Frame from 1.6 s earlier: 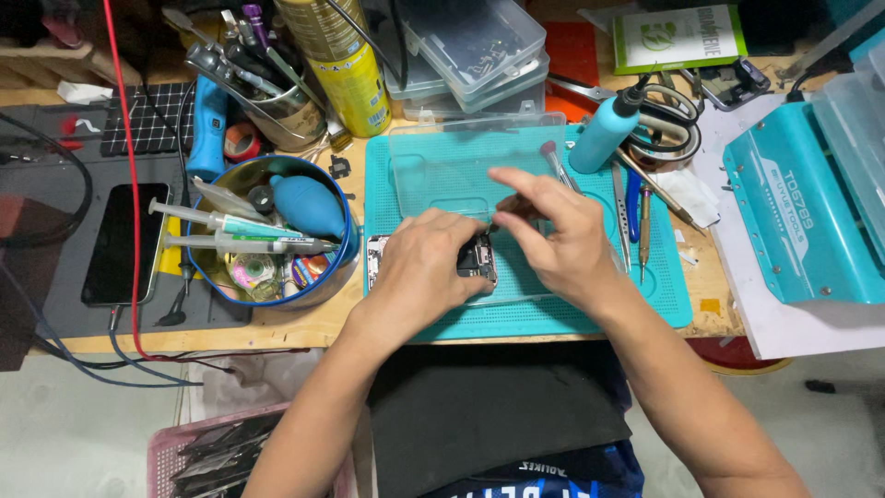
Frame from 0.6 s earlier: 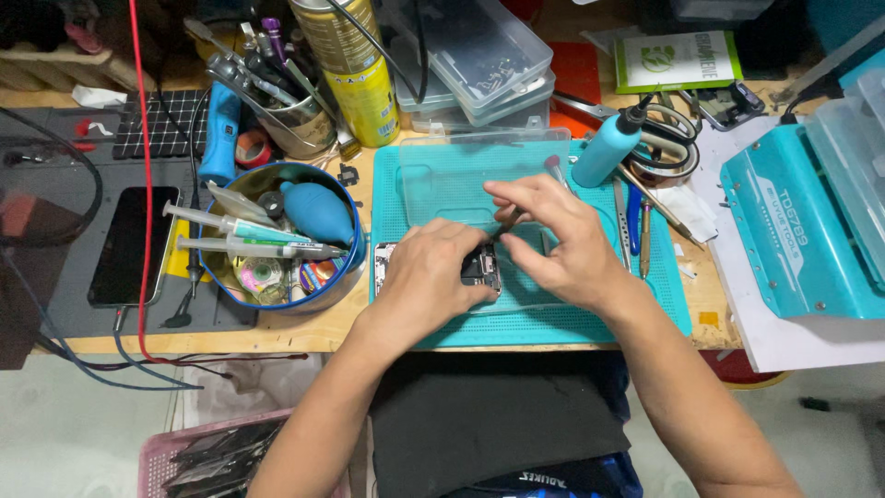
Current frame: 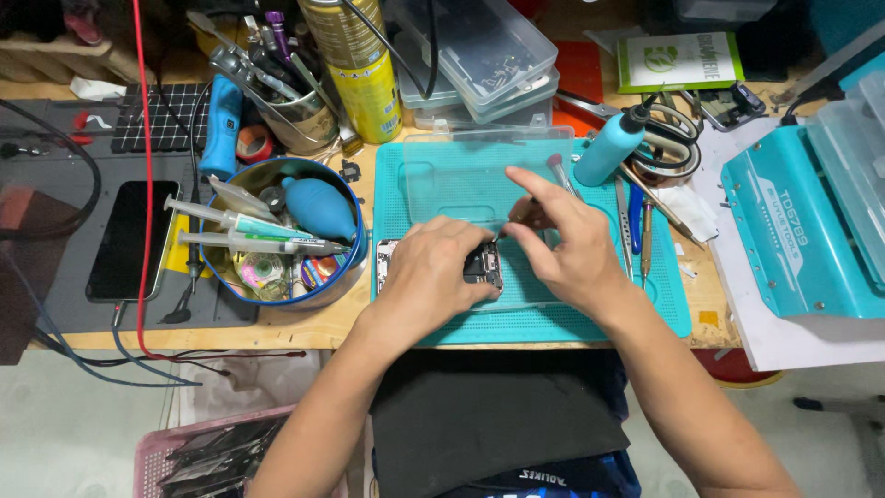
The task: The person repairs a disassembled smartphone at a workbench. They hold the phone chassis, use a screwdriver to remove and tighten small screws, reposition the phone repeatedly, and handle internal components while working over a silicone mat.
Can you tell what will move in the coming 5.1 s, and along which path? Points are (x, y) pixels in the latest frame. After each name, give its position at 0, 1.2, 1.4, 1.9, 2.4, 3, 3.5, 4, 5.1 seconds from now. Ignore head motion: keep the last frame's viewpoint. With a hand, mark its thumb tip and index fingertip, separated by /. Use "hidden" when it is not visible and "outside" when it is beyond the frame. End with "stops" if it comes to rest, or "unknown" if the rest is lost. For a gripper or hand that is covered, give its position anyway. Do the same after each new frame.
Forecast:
bronze precision screwdriver: (520, 217) (553, 208) (560, 206) (569, 219) (552, 238) (493, 253) (491, 249) (485, 250) (479, 242)
left hand: (492, 295)/(489, 242) (480, 294)/(472, 235) (477, 299)/(473, 236) (480, 304)/(484, 237) (481, 305)/(482, 234) (472, 301)/(464, 227) (478, 297)/(469, 226) (480, 294)/(469, 223) (454, 302)/(446, 229)
right hand: (510, 231)/(509, 170) (539, 221)/(541, 214) (548, 217)/(549, 214) (550, 226)/(549, 222) (532, 245)/(531, 236) (495, 264)/(494, 247) (497, 262)/(502, 247) (495, 256)/(501, 243) (488, 253)/(498, 239)

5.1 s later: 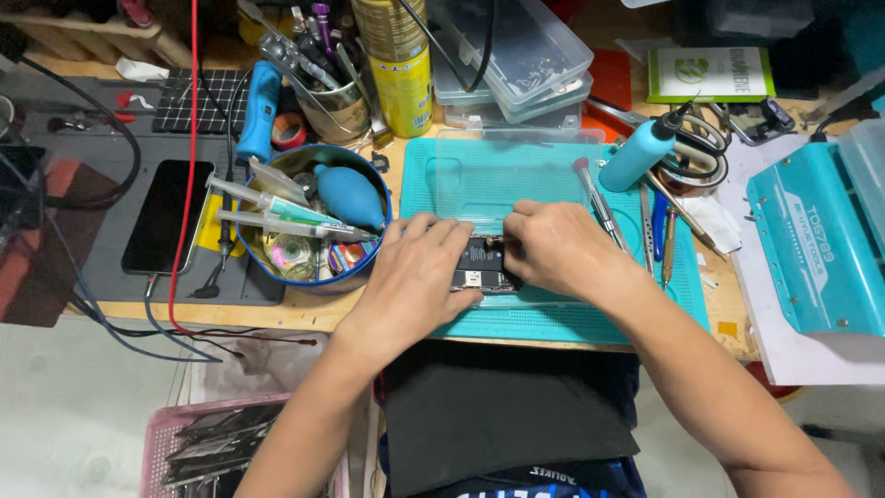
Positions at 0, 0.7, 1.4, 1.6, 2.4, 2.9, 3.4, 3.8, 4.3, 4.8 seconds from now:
opened rose-gold smartphone chassis: (470, 263) (511, 205) (482, 210) (488, 245) (498, 273) (494, 256) (484, 245) (479, 242) (482, 274) (461, 262)
bronze precision screwdriver: (501, 242) (584, 188) (570, 196) (569, 221) (566, 262) (566, 261) (556, 264) (578, 260) (621, 231) (612, 260)
left hand: (474, 299)/(470, 226) (497, 247)/(524, 171) (532, 261)/(498, 159) (538, 276)/(510, 187) (542, 313)/(525, 204) (530, 314)/(523, 197) (520, 310)/(514, 197) (518, 299)/(504, 192) (520, 318)/(511, 210) (504, 327)/(495, 203)
right hand: (509, 254)/(520, 240) (564, 202)/(557, 205) (544, 202)/(532, 197) (541, 221)/(537, 203) (545, 249)/(551, 225) (550, 253)/(559, 234) (542, 269)/(553, 246) (559, 250)/(564, 238) (609, 227)/(586, 226) (587, 250)/(570, 239)

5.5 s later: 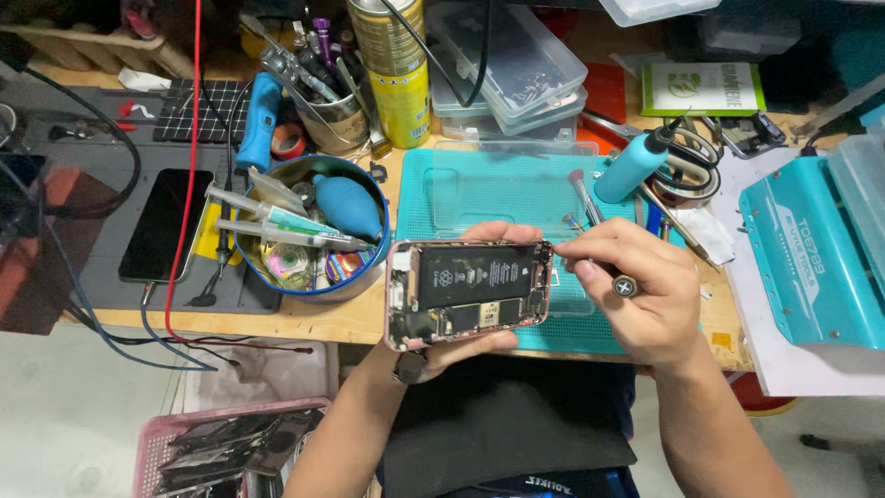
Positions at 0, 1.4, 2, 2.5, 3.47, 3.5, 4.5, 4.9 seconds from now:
opened rose-gold smartphone chassis: (469, 290) (490, 313) (482, 319) (503, 326) (520, 334) (520, 334) (478, 345) (460, 337)
bronze precision screwdriver: (608, 275) (589, 296) (581, 313) (583, 293) (606, 287) (607, 286) (587, 358) (571, 363)
left hand: (518, 345)/(510, 224) (538, 345)/(522, 248) (534, 342)/(514, 266) (550, 329)/(526, 265) (566, 331)/(533, 267) (566, 332)/(533, 268) (557, 353)/(493, 295) (541, 363)/(497, 284)
right hand: (581, 263)/(568, 246) (553, 260)/(571, 258) (544, 263)/(556, 253) (545, 255)/(561, 261) (566, 248)/(574, 255) (567, 249)/(574, 255) (552, 297)/(548, 267) (538, 300)/(536, 275)

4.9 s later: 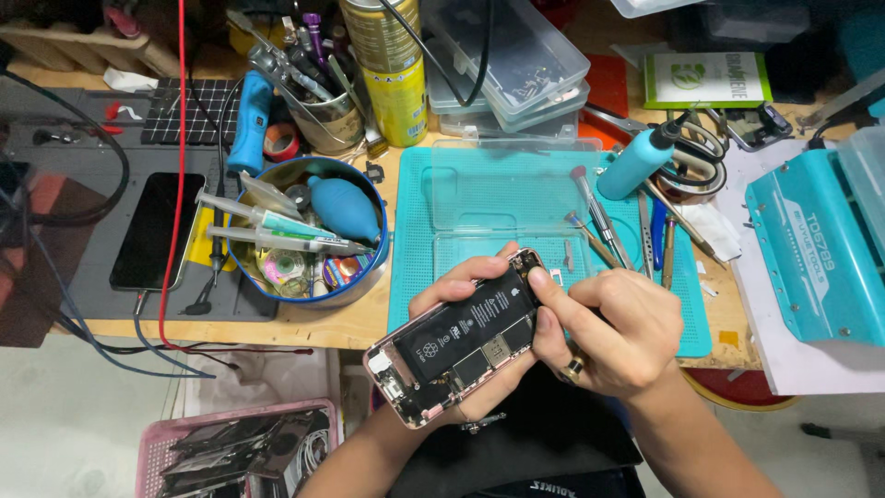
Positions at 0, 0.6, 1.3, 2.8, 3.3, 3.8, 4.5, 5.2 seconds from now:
opened rose-gold smartphone chassis: (460, 339) (444, 223) (508, 186) (521, 196) (505, 187) stops
bronze precision screwdriver: (575, 365) (641, 248) (567, 244) (552, 214) (540, 205) (537, 211) (541, 204) (551, 194)
left hand: (544, 363)/(498, 284) (476, 270)/(462, 182) (450, 196)/(529, 208) (467, 196)/(530, 218) (452, 188)/(521, 196) (454, 182)/(521, 195) (456, 179)/(523, 192) (458, 184)/(529, 199)
right hand: (540, 300)/(538, 275) (654, 222)/(615, 235) (541, 270)/(589, 189) (532, 234)/(546, 174) (531, 223)/(536, 154) (527, 235)/(532, 145) (523, 237)/(536, 139) (527, 226)/(549, 131)

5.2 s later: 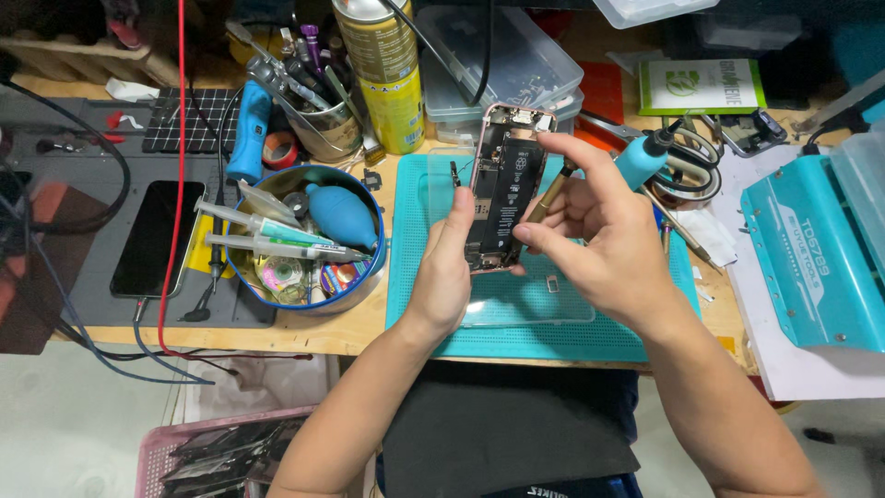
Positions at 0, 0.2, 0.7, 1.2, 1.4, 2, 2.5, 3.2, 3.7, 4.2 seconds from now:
opened rose-gold smartphone chassis: (506, 190) (504, 189) (479, 185) (491, 190) (481, 187) (477, 194) (456, 186) (522, 185) (512, 175) (517, 217)
bronze precision screwdriver: (546, 201) (551, 197) (590, 223) (537, 235) (536, 250) (579, 229) (597, 227) (604, 178) (631, 173) (613, 195)
small black phone component: hidden hidden hidden hidden (523, 247) (550, 243) (564, 284) (564, 284) (564, 284) hidden
left hand: (455, 191)/(525, 205) (455, 193)/(524, 208) (441, 191)/(493, 187) (461, 201)/(505, 193) (453, 192)/(504, 181) (438, 193)/(492, 185) (436, 205)/(459, 186) (529, 201)/(526, 156) (501, 157)/(503, 138) (478, 217)/(514, 144)
right hand: (524, 232)/(544, 138) (527, 227)/(557, 123) (575, 236)/(570, 236) (536, 253)/(529, 238) (526, 258)/(520, 238) (552, 246)/(553, 253) (568, 229)/(558, 217) (579, 176)/(580, 187) (578, 175)/(571, 154) (566, 209)/(557, 192)

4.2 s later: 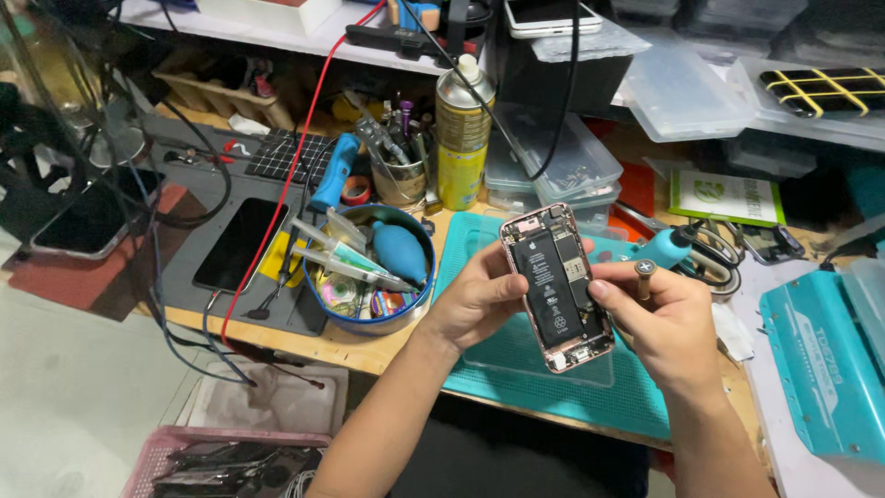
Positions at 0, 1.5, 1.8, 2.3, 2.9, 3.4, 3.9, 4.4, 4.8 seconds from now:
opened rose-gold smartphone chassis: (556, 288) (551, 324) (551, 326) (550, 317) (547, 318) (547, 318) (535, 343) (543, 354) (543, 355)
bronze precision screwdriver: (644, 284) (660, 307) (664, 283) (585, 321) (560, 349) (660, 338) (640, 286) (615, 280) (614, 282)
left hand: (526, 280)/(562, 226) (525, 303)/(567, 279) (525, 301)/(566, 282) (528, 294)/(561, 268) (515, 280)/(556, 284) (522, 278)/(550, 285) (543, 300)/(562, 286) (549, 307)/(562, 275) (551, 309)/(566, 279)
right hand: (599, 289)/(593, 272) (664, 286)/(640, 322) (652, 271)/(626, 313) (574, 299)/(556, 257) (554, 315)/(543, 272) (651, 287)/(621, 268) (607, 296)/(644, 242) (590, 290)/(645, 241) (588, 292)/(642, 245)

